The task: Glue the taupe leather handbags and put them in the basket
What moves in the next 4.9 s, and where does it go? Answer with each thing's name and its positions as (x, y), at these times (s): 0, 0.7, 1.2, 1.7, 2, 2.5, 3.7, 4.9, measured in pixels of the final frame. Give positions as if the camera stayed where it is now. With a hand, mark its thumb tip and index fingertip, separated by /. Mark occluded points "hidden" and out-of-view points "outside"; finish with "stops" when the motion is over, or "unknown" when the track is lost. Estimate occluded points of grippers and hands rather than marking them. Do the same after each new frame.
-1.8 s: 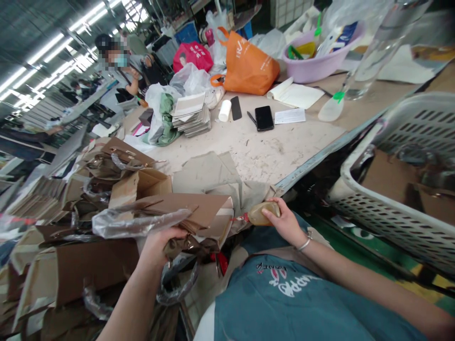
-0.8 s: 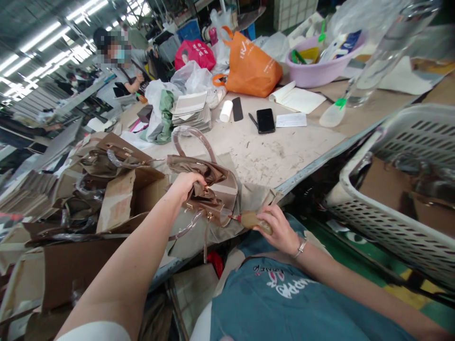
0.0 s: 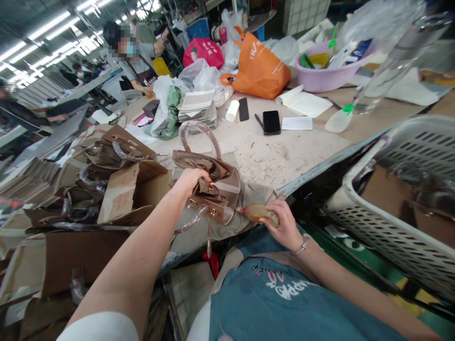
taupe leather handbag: (212, 189) (213, 187) (216, 186) (215, 185) (214, 184) (214, 182) (215, 178) (217, 177)
amber glue bottle with red nozzle: (259, 214) (263, 210) (264, 205) (267, 200) (265, 202) (269, 192) (265, 192) (270, 188)
right hand: (262, 219)/(264, 209) (264, 208)/(268, 200) (266, 204)/(271, 194) (270, 200)/(276, 191) (267, 200)/(272, 191) (270, 193)/(276, 184) (267, 192)/(272, 184) (271, 189)/(277, 182)

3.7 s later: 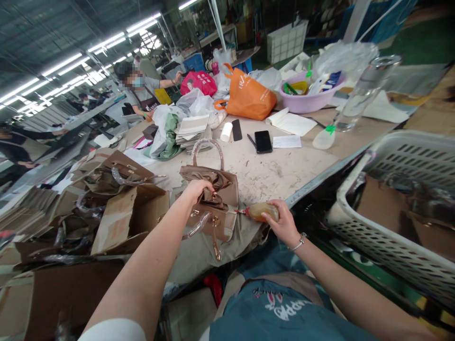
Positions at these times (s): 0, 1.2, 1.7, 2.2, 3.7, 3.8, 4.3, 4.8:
amber glue bottle with red nozzle: (262, 212) (266, 208) (264, 207) (261, 206) (261, 208) (262, 210) (268, 192) (264, 201)
right hand: (263, 213)/(267, 204) (268, 209)/(273, 202) (265, 208)/(271, 201) (263, 207)/(267, 199) (263, 207)/(268, 200) (263, 207)/(268, 200) (272, 190)/(279, 182) (267, 200)/(273, 193)

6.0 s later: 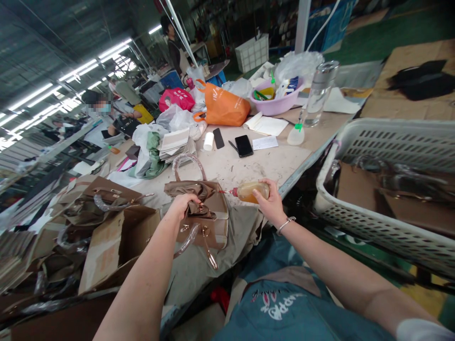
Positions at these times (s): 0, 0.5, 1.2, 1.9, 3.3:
taupe leather handbag: (201, 212) (201, 212) (201, 212) (201, 211) (145, 210)
amber glue bottle with red nozzle: (252, 192) (250, 186) (250, 192) (250, 195) (299, 191)
left hand: (199, 201)/(200, 201) (200, 201)/(200, 200) (199, 201)/(199, 201) (199, 200)/(198, 200) (159, 221)/(160, 221)
right hand: (254, 191)/(259, 183) (252, 185)/(258, 176) (252, 190)/(257, 182) (253, 192)/(258, 184) (301, 192)/(289, 186)

